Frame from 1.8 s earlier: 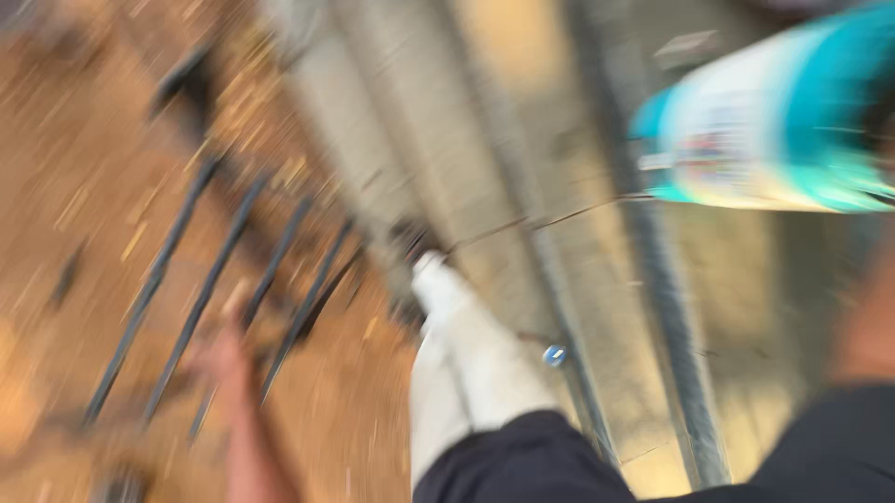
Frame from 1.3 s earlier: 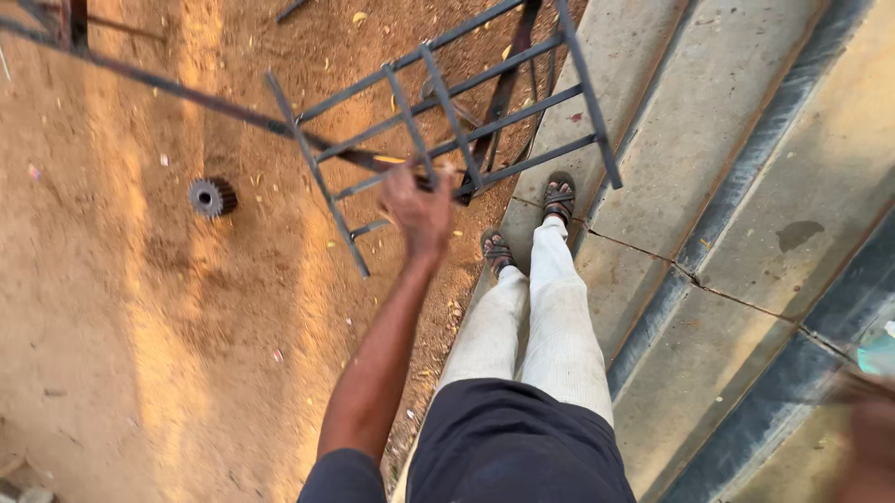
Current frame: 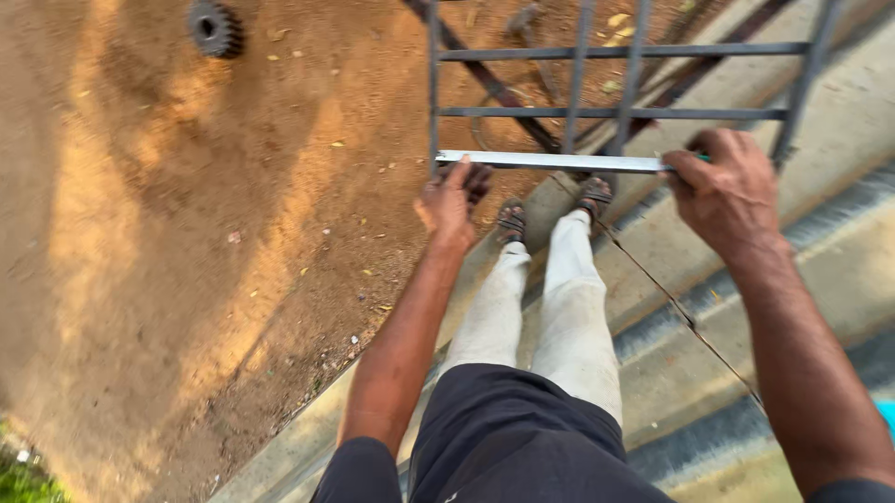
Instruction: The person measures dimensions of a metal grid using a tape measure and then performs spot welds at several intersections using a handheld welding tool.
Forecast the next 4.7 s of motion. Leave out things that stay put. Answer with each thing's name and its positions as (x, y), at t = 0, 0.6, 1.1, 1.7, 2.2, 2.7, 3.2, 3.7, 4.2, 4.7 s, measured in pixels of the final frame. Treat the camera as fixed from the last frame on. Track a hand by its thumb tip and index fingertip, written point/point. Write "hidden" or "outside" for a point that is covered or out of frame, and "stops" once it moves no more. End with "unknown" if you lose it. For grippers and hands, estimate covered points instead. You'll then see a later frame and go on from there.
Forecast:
tape measure: (688, 162) (687, 164) (684, 167) (560, 254) (482, 178) (496, 164) (498, 165) (498, 164) (494, 167) (488, 164)
left hand: (466, 160)/(464, 164) (543, 125)/(542, 96) (548, 126)/(549, 112) (583, 277)/(569, 195) (502, 178)/(492, 163) (516, 157)/(508, 150) (515, 161)/(507, 151) (515, 157)/(509, 149) (512, 160)/(507, 150) (505, 160)/(500, 151)
right hand: (664, 173)/(669, 166) (663, 176)/(663, 162) (659, 179)/(660, 166) (572, 220)/(575, 213) (648, 163)/(641, 177) (681, 157)/(675, 171) (619, 179)/(619, 175) (597, 186)/(602, 179) (582, 179)/(599, 184) (578, 177)/(594, 185)

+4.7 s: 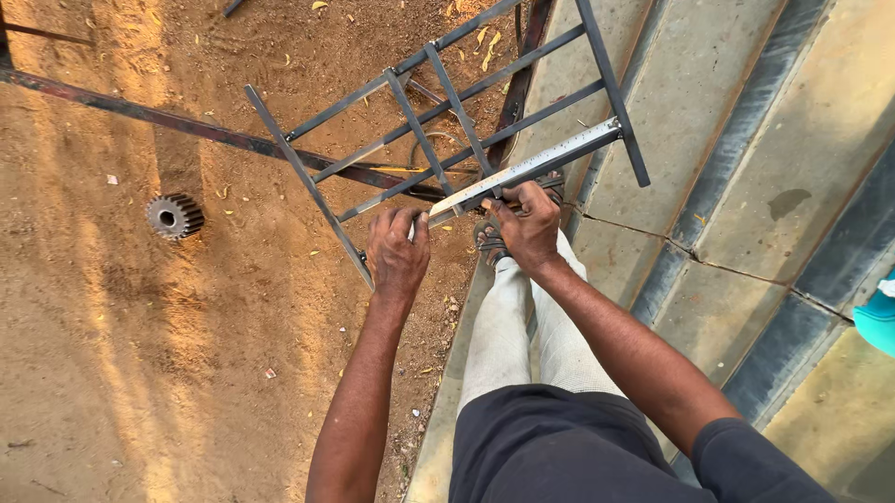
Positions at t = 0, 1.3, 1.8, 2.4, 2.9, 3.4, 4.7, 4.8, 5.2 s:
tape measure: (413, 228) outside hidden hidden hidden hidden hidden hidden hidden
black welding electrode holder: hidden outside outside outside outside outside (472, 292) (471, 288) (472, 279)
left hand: (424, 217)/(417, 213) (393, 151)/(334, 137) (475, 131)/(379, 123) (470, 126)/(396, 118) (425, 148)/(402, 131) (432, 150)/(410, 139) (448, 122)/(418, 96) (446, 123)/(418, 94) (437, 121)/(406, 81)
right hand: (490, 201)/(506, 201) outside unknown

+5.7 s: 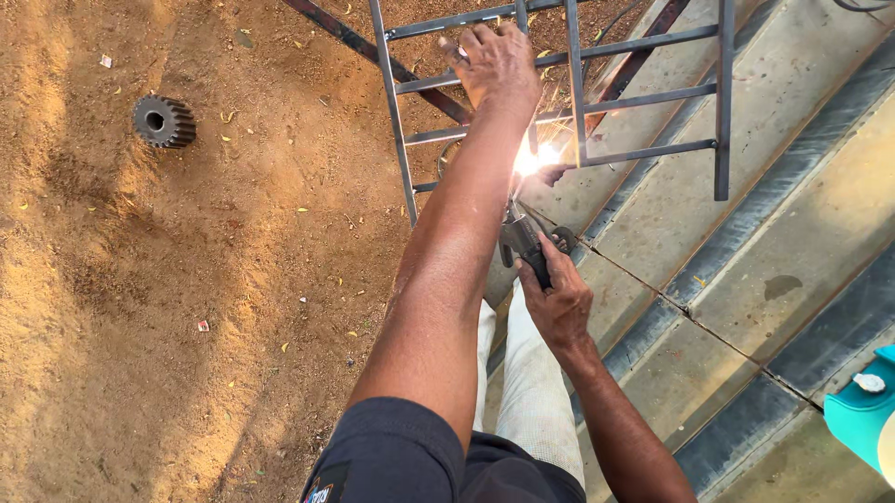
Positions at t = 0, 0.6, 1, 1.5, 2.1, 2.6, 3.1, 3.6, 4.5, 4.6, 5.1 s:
dark metal bar grid: (557, 84) (556, 82) (555, 82) (550, 82) (541, 84) (531, 87) (531, 88) (526, 86) (528, 88) (529, 87) (539, 88)
black welding electrode holder: (526, 247) (528, 248) (530, 249) (526, 270) (608, 249) (605, 243) (592, 240) (587, 241) (574, 244) (567, 246) (565, 236)
left hand: (518, 85)/(500, 32) (519, 78)/(496, 26) (517, 74)/(494, 25) (516, 87)/(493, 29) (547, 95)/(504, 27) (565, 104)/(485, 52) (566, 104)/(495, 59) (562, 98)/(484, 52) (563, 101)/(485, 41) (564, 101)/(490, 50) (572, 98)/(499, 53)
right hand: (520, 263)/(541, 234) (522, 266)/(544, 234) (525, 264)/(545, 234) (529, 287)/(549, 258) (611, 265)/(619, 246) (612, 256)/(617, 237) (602, 249)/(601, 233) (597, 249)/(595, 234) (581, 261)/(595, 238) (571, 262)/(590, 238) (567, 253)/(589, 229)

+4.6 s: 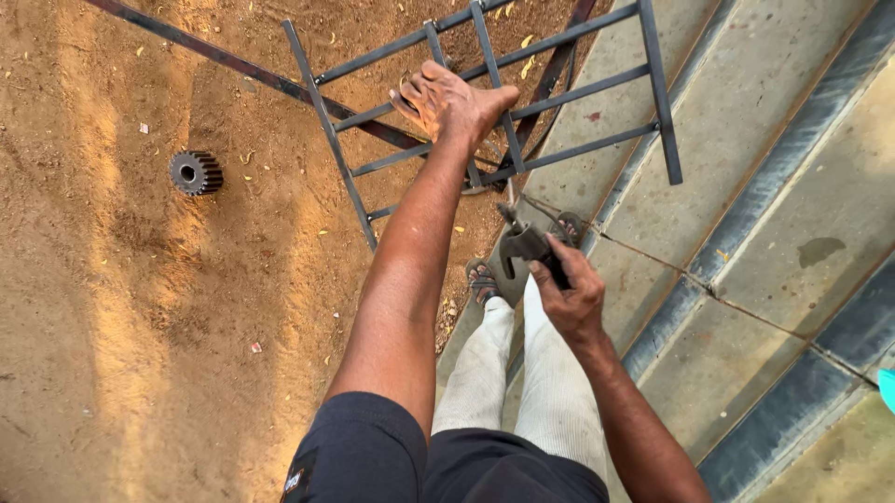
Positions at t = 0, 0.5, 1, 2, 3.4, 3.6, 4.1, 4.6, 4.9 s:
black welding electrode holder: (531, 247) (527, 238) (527, 241) (527, 243) (678, 227) (667, 223) (604, 190) (497, 146) (497, 150)
left hand: (510, 101)/(429, 65) (514, 98)/(435, 68) (508, 81)/(439, 70) (496, 89)/(439, 69) (505, 111)/(420, 73) (508, 105)/(422, 73) (493, 80)/(422, 59) (376, 241)/(373, 231) (381, 277)/(382, 266)
right hand: (534, 264)/(551, 238) (529, 255)/(546, 229) (527, 256)/(545, 227) (522, 255)/(544, 230) (709, 227)/(664, 202) (666, 234)/(659, 204) (593, 207)/(613, 180) (463, 158)/(503, 131) (463, 164)/(509, 132)

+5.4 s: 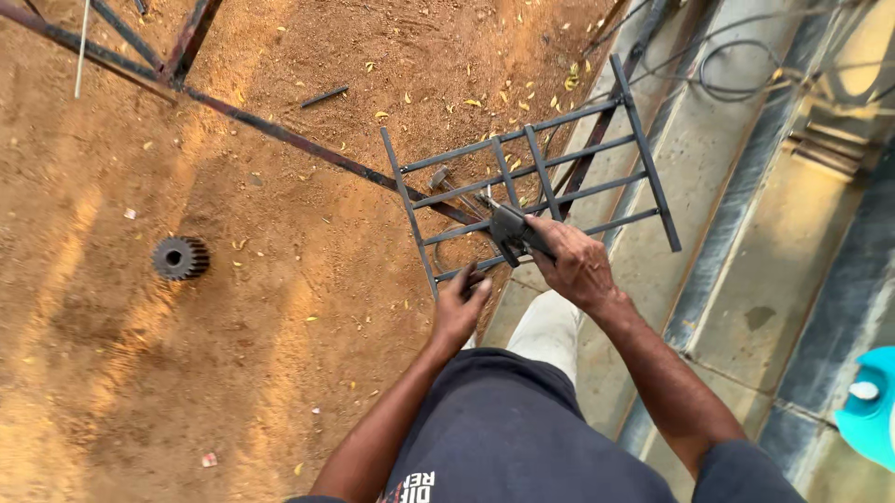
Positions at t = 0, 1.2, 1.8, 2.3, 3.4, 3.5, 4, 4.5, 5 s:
black welding electrode holder: (517, 232) (518, 223) (519, 223) (520, 224) (535, 257) (537, 252) (547, 257) (536, 257) (532, 259)
left hand: (486, 285)/(474, 264) (523, 261)/(520, 240) (528, 262)/(524, 245) (528, 263)/(526, 246) (539, 299)/(530, 279) (536, 300)/(523, 277) (538, 295)/(523, 258) (532, 295)/(515, 260) (530, 297)/(514, 262)
right hand: (534, 252)/(531, 214) (535, 237)/(537, 216) (538, 241)/(538, 220) (539, 241)/(541, 219) (551, 277)/(555, 254) (551, 277)/(563, 256) (547, 277)/(553, 269) (538, 276)/(542, 269) (535, 278)/(540, 270)

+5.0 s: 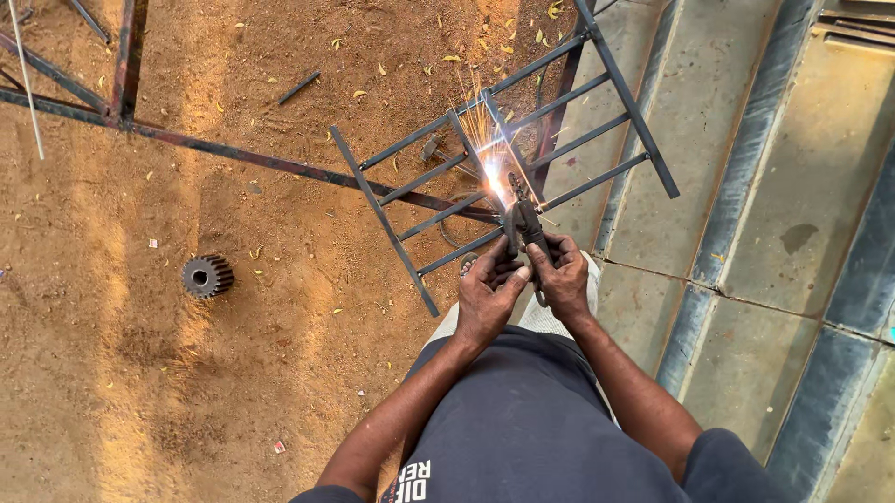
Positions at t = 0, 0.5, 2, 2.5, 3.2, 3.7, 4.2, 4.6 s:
black welding electrode holder: (527, 228) (526, 229) (542, 167) (536, 168) (534, 169) (551, 195) (549, 214) (548, 210)
left hand: (526, 272)/(505, 237) (523, 274)/(504, 238) (545, 257)/(516, 205) (560, 242)/(525, 183) (560, 238)/(524, 183) (557, 260)/(528, 221) (574, 277)/(552, 246) (578, 272)/(556, 237)
right hand: (533, 248)/(538, 237) (531, 250)/(536, 239) (553, 174)/(549, 172) (550, 178)/(550, 177) (547, 180)/(546, 179) (560, 212)/(574, 184) (569, 234)/(568, 207) (566, 228)/(566, 202)

